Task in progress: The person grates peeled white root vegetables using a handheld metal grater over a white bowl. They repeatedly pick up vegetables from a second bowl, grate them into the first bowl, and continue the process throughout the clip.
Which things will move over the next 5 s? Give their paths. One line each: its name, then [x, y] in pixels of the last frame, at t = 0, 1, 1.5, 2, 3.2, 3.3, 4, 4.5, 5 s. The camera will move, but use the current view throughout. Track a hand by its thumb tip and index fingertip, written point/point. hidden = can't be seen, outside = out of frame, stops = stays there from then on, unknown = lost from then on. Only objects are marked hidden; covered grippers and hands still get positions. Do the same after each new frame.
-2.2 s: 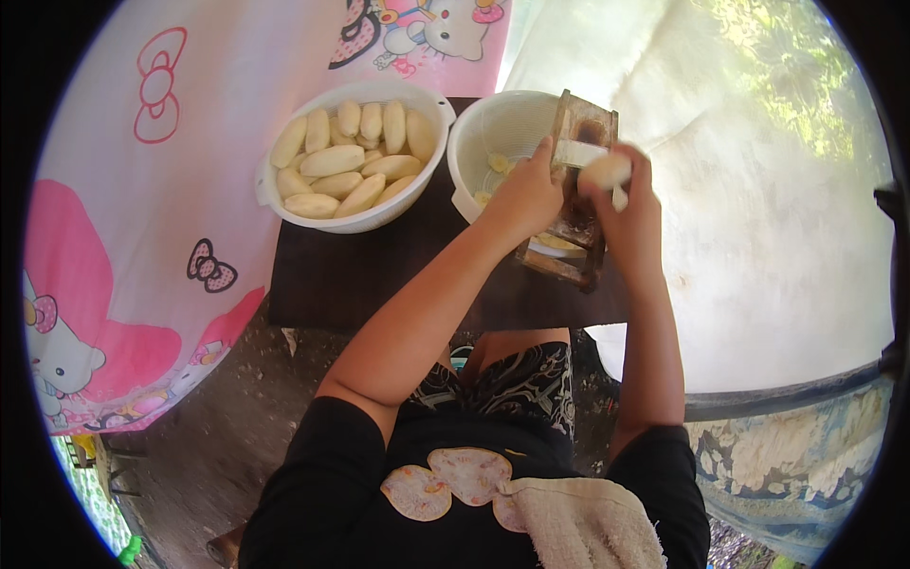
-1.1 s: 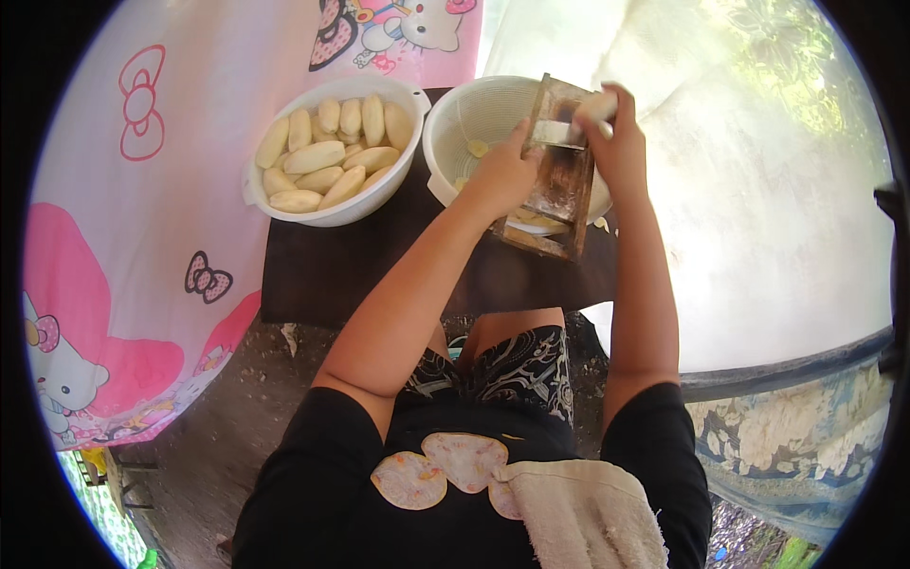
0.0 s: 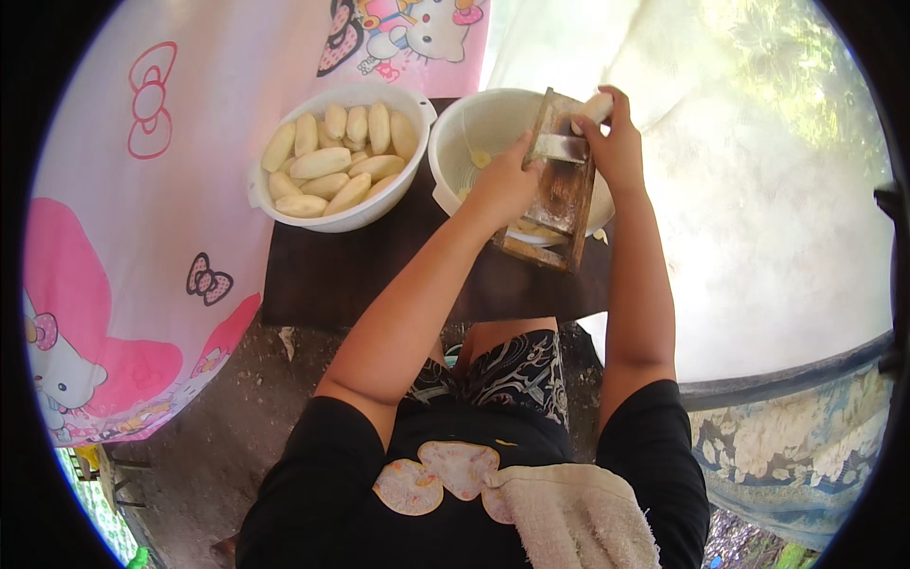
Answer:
peeled pale banana: [593, 111] [590, 114] [587, 113] [598, 110] [592, 195] [592, 201] [600, 120] [590, 122] [587, 123]
right hand: [583, 123]/[603, 95] [580, 124]/[598, 98] [578, 119]/[597, 93] [587, 116]/[603, 94] [580, 210]/[599, 168] [580, 210]/[599, 168] [585, 134]/[605, 106] [580, 140]/[596, 111] [575, 140]/[590, 110]

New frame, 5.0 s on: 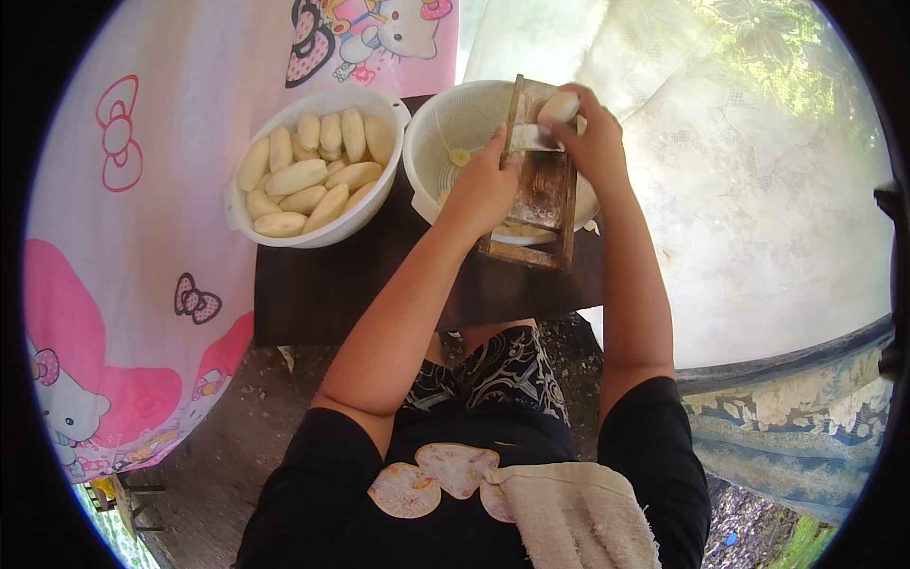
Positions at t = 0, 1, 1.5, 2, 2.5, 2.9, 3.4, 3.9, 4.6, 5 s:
peeled pale banana: [559, 110] [552, 112] [555, 115] [563, 169] [561, 175] [562, 139] [567, 126] [567, 121] [557, 164] [560, 164]
right hand: [548, 128]/[561, 96] [547, 129]/[557, 101] [549, 133]/[560, 101] [558, 178]/[571, 141] [559, 180]/[568, 141] [556, 149]/[566, 115] [560, 141]/[569, 107] [558, 134]/[568, 104] [557, 172]/[560, 138] [559, 173]/[563, 137]

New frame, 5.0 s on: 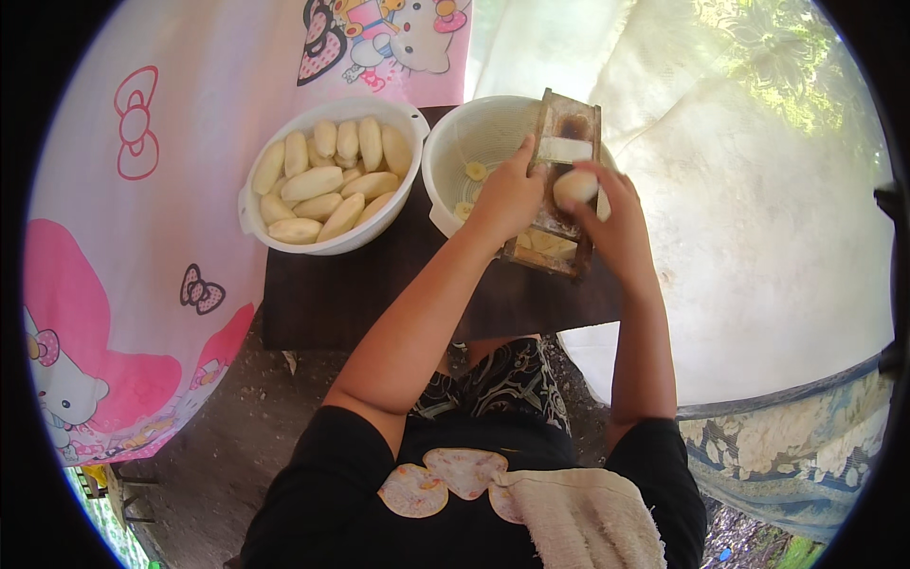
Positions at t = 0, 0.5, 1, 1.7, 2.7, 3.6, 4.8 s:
peeled pale banana: [576, 188] [578, 181] [579, 170] [583, 155] [576, 182] [580, 163] [579, 185]
right hand: [574, 197]/[581, 161] [576, 189]/[584, 154] [577, 174]/[584, 144] [580, 169]/[589, 143] [574, 188]/[584, 159] [576, 171]/[586, 146] [579, 183]/[590, 157]

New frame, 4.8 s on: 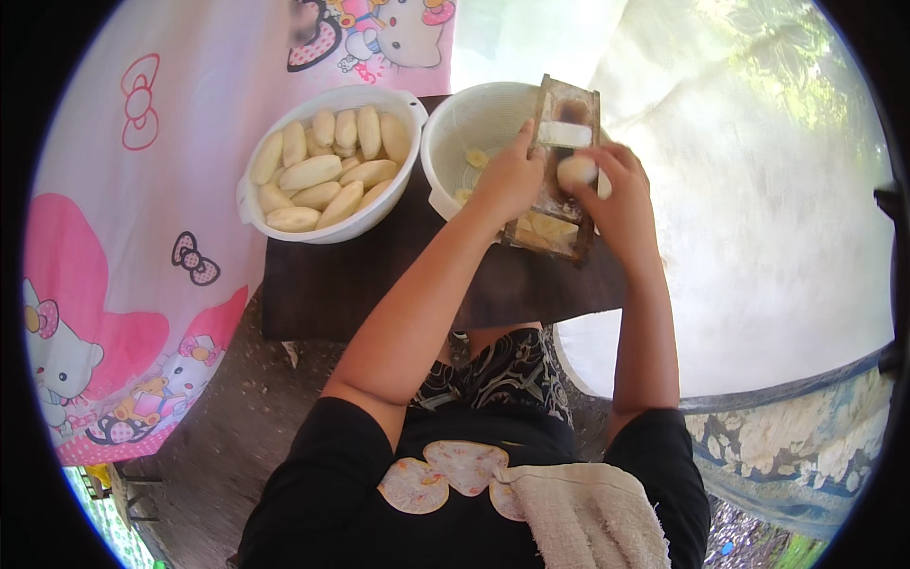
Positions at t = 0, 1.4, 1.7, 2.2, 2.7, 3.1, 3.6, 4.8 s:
peeled pale banana: [576, 172] [578, 137] [579, 151] [578, 136] [578, 129] [578, 107] [570, 162] [575, 154]
right hand: [576, 170]/[587, 145] [574, 150]/[583, 129] [576, 154]/[584, 134] [573, 142]/[584, 121] [574, 134]/[582, 119] [570, 117]/[583, 99] [567, 164]/[576, 141] [570, 157]/[579, 137]

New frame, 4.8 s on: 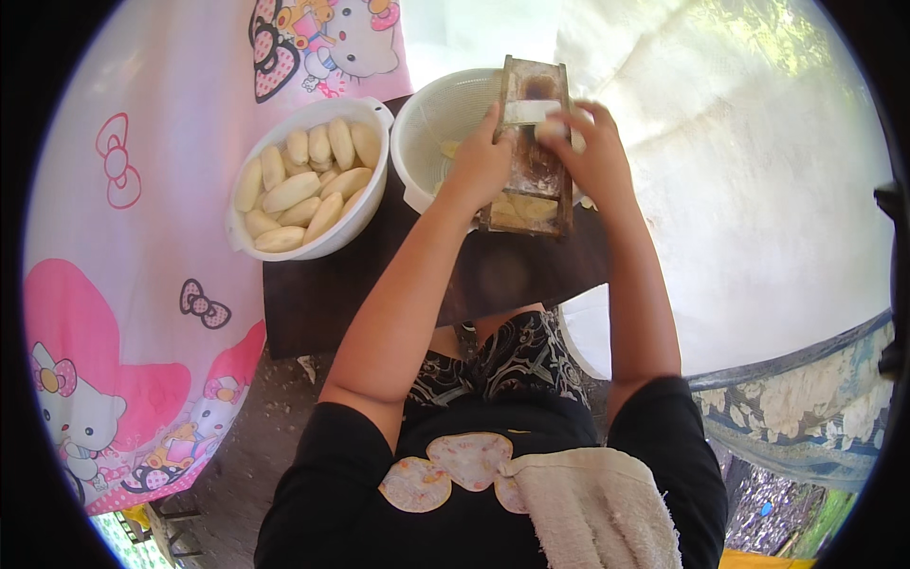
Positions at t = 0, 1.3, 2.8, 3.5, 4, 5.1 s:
peeled pale banana: [550, 131] [545, 142] [548, 96] [548, 99] [544, 94] [546, 129]
right hand: [545, 135]/[552, 113] [541, 142]/[545, 122] [541, 96]/[545, 84] [536, 99]/[542, 90] [534, 96]/[536, 87] [544, 124]/[546, 111]

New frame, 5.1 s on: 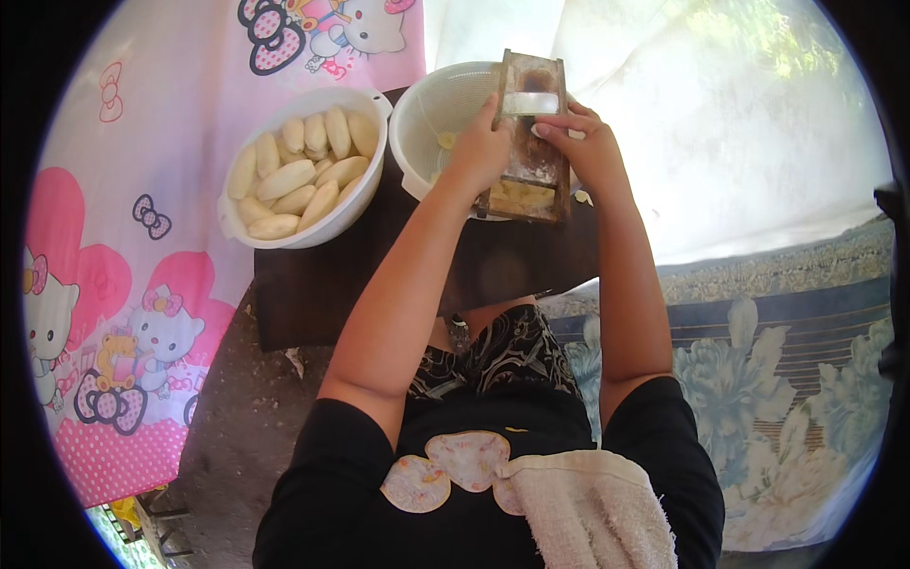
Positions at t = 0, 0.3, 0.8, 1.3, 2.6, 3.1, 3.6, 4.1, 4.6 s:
wooden slicer with metal blade: [528, 137] [526, 137] [524, 138] [526, 140] [514, 130] [491, 135] [505, 141] stops
peeled pale banana: [542, 129] [547, 98] [545, 101] [545, 127] hidden hidden hidden hidden hidden
left hand: [509, 119]/[489, 94] [509, 121]/[490, 95] [509, 123]/[491, 97] [505, 125]/[487, 98] [496, 102]/[493, 77] [472, 113]/[465, 91] [427, 94]/[417, 79] [346, 118]/[341, 95] [301, 174]/[310, 150]
right hand: [538, 124]/[542, 112] [538, 97]/[539, 96] [536, 103]/[542, 104] [545, 124]/[549, 121] [558, 76]/[557, 77] [602, 194]/[599, 194] [583, 105]/[569, 102] [580, 118]/[570, 114] [553, 112]/[543, 102]

